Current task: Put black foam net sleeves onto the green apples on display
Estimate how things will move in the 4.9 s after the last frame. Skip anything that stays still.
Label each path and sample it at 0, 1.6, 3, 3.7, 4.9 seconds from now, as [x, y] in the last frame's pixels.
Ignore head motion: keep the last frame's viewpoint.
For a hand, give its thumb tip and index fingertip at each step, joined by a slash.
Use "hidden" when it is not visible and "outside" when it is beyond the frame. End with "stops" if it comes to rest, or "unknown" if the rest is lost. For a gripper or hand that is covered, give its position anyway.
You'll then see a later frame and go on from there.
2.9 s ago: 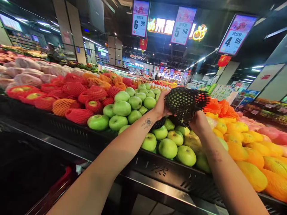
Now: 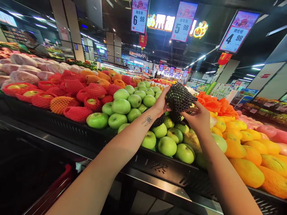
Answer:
green apple: [177, 99] [179, 100] [179, 100] [187, 103] [177, 104]
black foam net sleeve: [180, 99] [185, 100] [184, 101] [190, 102] [183, 104]
left hand: [171, 85]/[176, 92] [179, 88]/[180, 96] [187, 98]/[182, 100] [187, 96]/[177, 98] [184, 98]/[180, 94]
right hand: [180, 111]/[185, 106] [191, 105]/[195, 98] [180, 114]/[189, 99] [187, 111]/[193, 101] [192, 104]/[192, 104]

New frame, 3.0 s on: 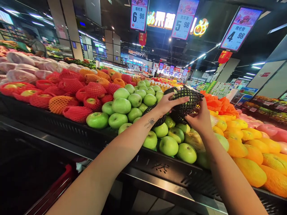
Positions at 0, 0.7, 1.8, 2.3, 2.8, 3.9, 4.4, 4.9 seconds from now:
green apple: [181, 99] [188, 102] [179, 103] [178, 99] [175, 96] [179, 98] [191, 99] [187, 98]
black foam net sleeve: [186, 100] [192, 101] [185, 103] [185, 98] [182, 94] [185, 94] [194, 97] [188, 96]
left hand: [189, 97]/[184, 99] [189, 95]/[178, 97] [186, 97]/[181, 93] [182, 90]/[178, 91] [177, 86]/[174, 89] [176, 96]/[174, 96] [179, 105]/[184, 93] [191, 108]/[191, 91]
right hand: [182, 113]/[191, 98] [189, 110]/[195, 100] [194, 104]/[194, 103] [183, 105]/[190, 104] [173, 111]/[174, 111] [182, 108]/[190, 100] [179, 110]/[197, 95] [185, 110]/[202, 94]

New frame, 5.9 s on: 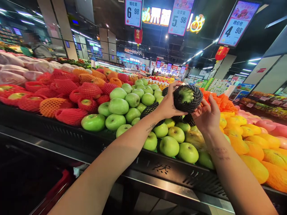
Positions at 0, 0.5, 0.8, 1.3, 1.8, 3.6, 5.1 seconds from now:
green apple: [187, 98] [191, 102] [193, 101] [193, 101] [198, 103] [137, 77] [136, 82]
black foam net sleeve: [187, 98] [191, 102] [195, 101] [194, 101] [198, 103] [137, 76] [136, 82]
left hand: [191, 115]/[183, 83] [187, 114]/[195, 88] [186, 113]/[191, 91] [183, 95]/[179, 91] [185, 96]/[183, 95] [144, 83]/[130, 73] [5, 181]/outside
right hand: [205, 96]/[199, 99] [204, 96]/[197, 95] [203, 98]/[197, 97] [199, 101]/[198, 99] [211, 98]/[200, 96] [178, 112]/[182, 99] [177, 117]/[175, 110]

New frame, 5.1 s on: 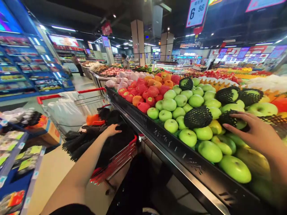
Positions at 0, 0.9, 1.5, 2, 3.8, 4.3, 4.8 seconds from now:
green apple in black net: [198, 117] [198, 117] [198, 117] [198, 117] [219, 79] [217, 84] [221, 88]
black foam net sleeve: hidden hidden [252, 111] [267, 111] [239, 75] [234, 75] [280, 47]
black foam net sleeve: hidden hidden [236, 109] [220, 97] hidden hidden [207, 104]
right hand: [225, 125]/[227, 118] [227, 122]/[233, 113] [239, 116]/[276, 93] [265, 114]/[274, 112] [213, 86]/[227, 73] [216, 80]/[227, 73] [284, 54]/outside

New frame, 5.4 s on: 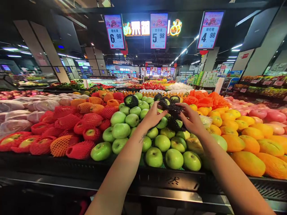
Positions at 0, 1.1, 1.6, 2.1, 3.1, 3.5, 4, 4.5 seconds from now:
black foam net sleeve: [173, 109] [174, 129] [175, 125] [174, 110] [187, 103] [183, 108] [181, 113] [182, 114]
black foam net sleeve: [162, 106] [160, 126] stops
green apple: hidden hidden hidden hidden [159, 116] [160, 109] [158, 100] [168, 108]
left hand: [167, 112]/[164, 104] [177, 115]/[172, 110] [170, 107]/[165, 108] [165, 116]/[167, 113] [161, 128]/[165, 117] [166, 115]/[158, 104] [154, 97]/[154, 96] [171, 107]/[168, 107]
right hand: [178, 112]/[175, 105] [178, 123]/[177, 120] [188, 134]/[180, 134] [181, 125]/[180, 114] [192, 105]/[182, 107] [178, 116]/[177, 113] [175, 119]/[175, 115] [173, 122]/[174, 120]

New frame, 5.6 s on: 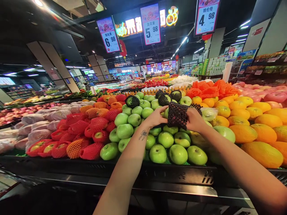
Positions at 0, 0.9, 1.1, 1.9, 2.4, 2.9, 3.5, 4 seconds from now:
black foam net sleeve: [178, 115] [178, 113] [178, 112] [177, 110] [177, 111] [170, 107] [175, 111] [176, 111]
green apple: hidden [174, 113] [175, 112] [175, 110] [174, 111] [165, 106] [173, 109] [175, 111]
right hand: [180, 121]/[187, 120] [176, 118]/[176, 115] [176, 115]/[177, 111] [175, 115]/[176, 104] [174, 120]/[171, 111] [194, 97]/[190, 100] [182, 105]/[182, 101] [170, 118]/[176, 100]

